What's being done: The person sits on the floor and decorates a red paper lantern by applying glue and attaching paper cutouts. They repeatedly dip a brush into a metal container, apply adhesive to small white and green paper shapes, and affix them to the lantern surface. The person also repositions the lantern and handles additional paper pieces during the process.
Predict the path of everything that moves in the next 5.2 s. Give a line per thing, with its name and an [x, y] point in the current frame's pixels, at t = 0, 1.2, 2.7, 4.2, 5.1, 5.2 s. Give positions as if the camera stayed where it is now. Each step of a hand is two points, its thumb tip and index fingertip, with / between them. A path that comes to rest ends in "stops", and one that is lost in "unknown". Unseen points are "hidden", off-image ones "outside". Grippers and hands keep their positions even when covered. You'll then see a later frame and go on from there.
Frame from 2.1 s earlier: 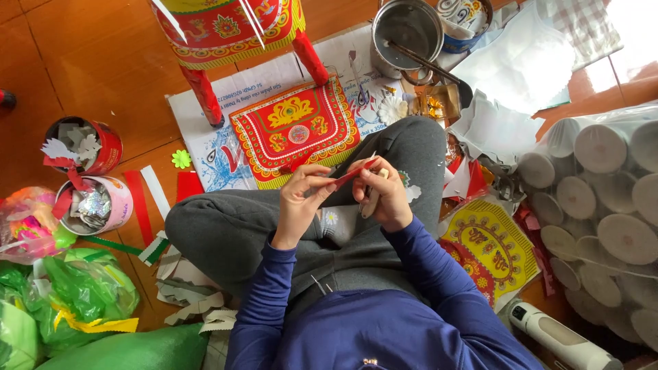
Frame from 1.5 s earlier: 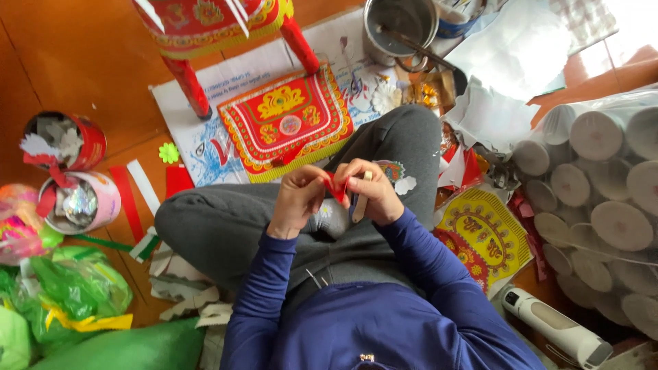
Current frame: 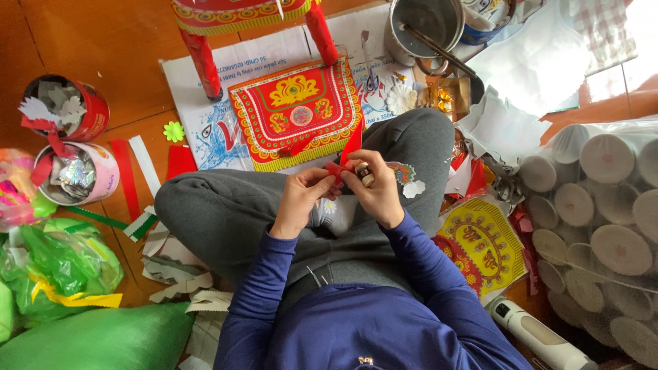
folded red paper ear: [347, 156] [347, 163] [317, 151] [304, 134] [281, 129] [280, 130]
small stapler: [365, 177] [389, 155] [488, 147] hidden hidden hidden
thin wooden glue brush: [437, 48] [437, 48] [437, 48] [421, 35] [415, 68] [392, 108]
left hand: [337, 178]/[337, 176] [338, 174]/[337, 172] [317, 170]/[314, 150] [301, 148]/[306, 137] [289, 142]/[278, 125] [289, 142]/[277, 125]
right hand: [343, 172]/[349, 154] [405, 130]/[392, 129] [473, 143]/[493, 132] [447, 58]/[439, 55] [419, 82]/[409, 79] [394, 114]/[383, 105]

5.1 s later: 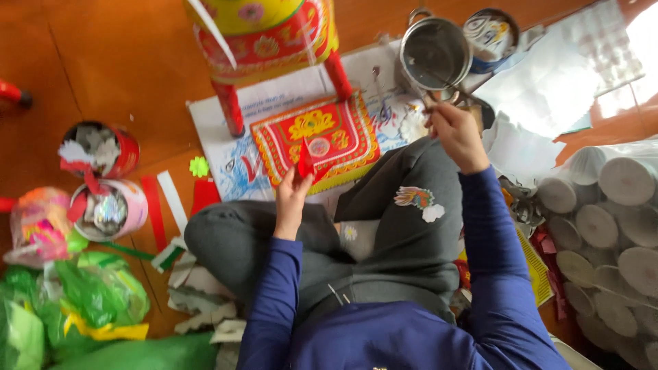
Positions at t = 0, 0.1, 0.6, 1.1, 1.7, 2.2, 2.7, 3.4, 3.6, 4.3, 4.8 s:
folded red paper ear: [304, 162] [303, 163] [310, 166] [314, 169] [317, 166] [315, 168] [318, 170] [343, 187] [343, 184] [337, 189] [347, 196]
thin wooden glue brush: [429, 101] [409, 139] [347, 174] [437, 94] [452, 81] stops
left hand: [312, 174]/[301, 158] [313, 174]/[300, 158] [319, 179]/[308, 164] [321, 180]/[316, 168] [324, 179]/[314, 162] [322, 182]/[312, 166] [325, 184]/[314, 167] [347, 200]/[344, 182] [344, 199]/[344, 183] [338, 193]/[339, 188] [346, 200]/[348, 198]
right hand: [434, 114]/[424, 112] [412, 146]/[401, 138] [388, 178]/[373, 178] [448, 113]/[441, 107] [495, 119]/[495, 122] [444, 128]/[449, 123] [460, 127]/[463, 125] [356, 181]/[349, 179] [348, 193]/[340, 189] [350, 199]/[337, 190] [347, 195]/[357, 158]

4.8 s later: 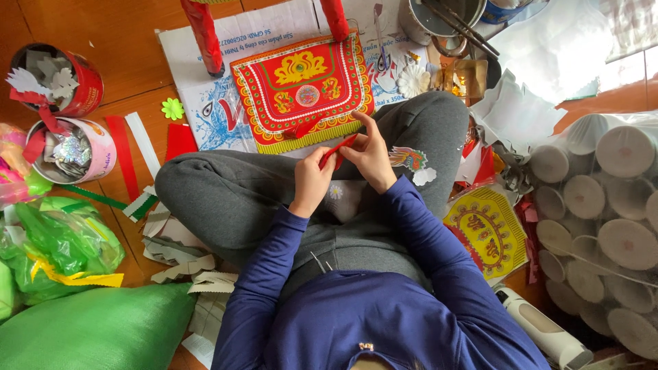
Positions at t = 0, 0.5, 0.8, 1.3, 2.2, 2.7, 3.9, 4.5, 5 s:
folded red paper ear: [338, 150] [336, 152] [336, 151] [282, 122] [284, 108] stops
folded red paper ear: [302, 128] [302, 128] [302, 128] [302, 128] [310, 104] [308, 100] [313, 104] stops
thin wooden glue brush: [461, 28] [461, 28] [461, 28] [452, 18] [438, 2] [439, 12] [446, 18] [452, 27] [452, 27]
left hand: [336, 155]/[339, 153] [334, 155]/[337, 152] [332, 155]/[336, 149] [295, 117]/[279, 93] [303, 102]/[304, 103] [310, 112]/[308, 95] [320, 120]/[311, 99] stops
right hand: [338, 150]/[351, 110] [343, 147]/[356, 107] [353, 140]/[360, 107] [350, 132]/[344, 112] [463, 27]/[457, 22] [455, 26]/[444, 15] [458, 45]/[458, 45] [489, 75]/[489, 74] [456, 83]/[447, 78]

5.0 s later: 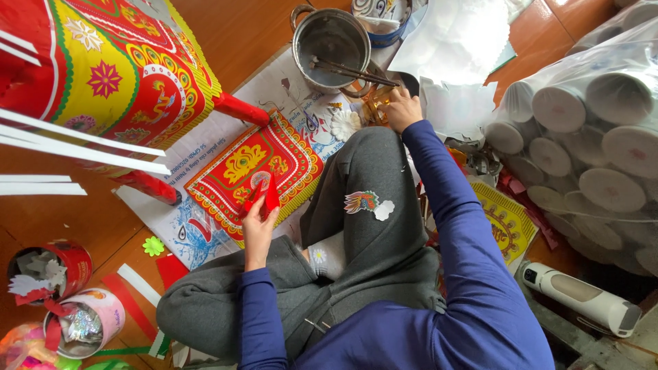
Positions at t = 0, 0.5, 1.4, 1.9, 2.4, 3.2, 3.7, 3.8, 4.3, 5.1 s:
folded red paper ear: [270, 195] [268, 200] [262, 198] [260, 197] [259, 213] [272, 255] [274, 257] [273, 256] [277, 251] [285, 243]
left hand: [277, 209]/[264, 194] [279, 212]/[264, 194] [272, 210]/[258, 194] [272, 209]/[259, 193] [272, 228]/[265, 202] [285, 271]/[278, 246] [285, 259]/[276, 242] [281, 255]/[275, 243] [279, 251]/[279, 245] [284, 250]/[287, 242]
right hand: [386, 111]/[377, 109] [398, 116]/[402, 101] [364, 108]/[367, 108] [351, 117]/[332, 105] [302, 202]/[277, 185] [290, 254]/[287, 244] [274, 250]/[275, 246] [274, 251]/[275, 246] [276, 247]/[283, 202] [289, 225]/[283, 196]

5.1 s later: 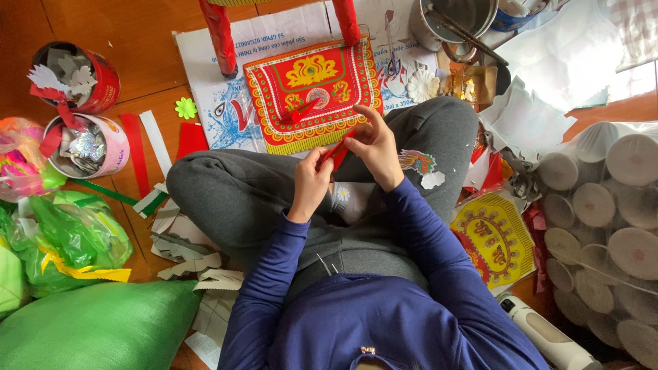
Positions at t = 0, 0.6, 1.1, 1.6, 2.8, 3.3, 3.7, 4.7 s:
folded red paper ear: [301, 110] [301, 110] [301, 110] [294, 102] [289, 100] [282, 88] [285, 91] hidden
folded red paper ear: [337, 151] [345, 145] [289, 95] [277, 100] [269, 88] [271, 90] [273, 87] [311, 89]
thin wooden glue brush: [467, 37] [467, 37] [457, 34] [447, 18] [339, 113] [334, 117] [336, 108] [490, 36]
left hand: [332, 157]/[337, 152] [335, 169]/[354, 159] [292, 125]/[298, 120] [286, 128]/[288, 122] [294, 105]/[296, 106] [288, 100]/[296, 105] [284, 105]/[289, 116] [325, 114]/[325, 114]
right hand: [346, 138]/[355, 107] [357, 126]/[358, 106] [454, 50]/[454, 48] [461, 36]/[462, 35] [373, 131]/[363, 121] [369, 137]/[360, 126] [376, 129]/[366, 121] [341, 111]/[332, 99]

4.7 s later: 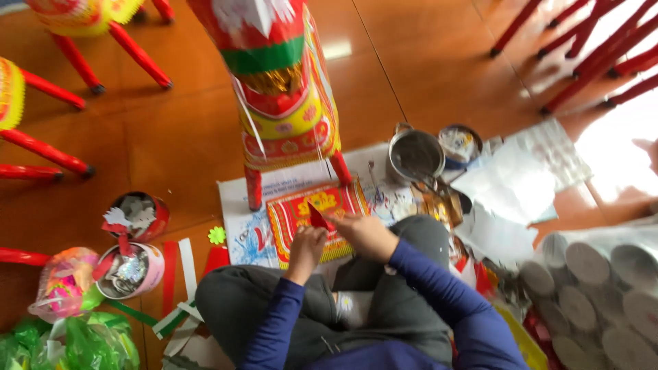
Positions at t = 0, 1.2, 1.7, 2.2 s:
folded red paper ear: [317, 217] outside hidden hidden
left hand: [328, 235]/[328, 235] outside unknown

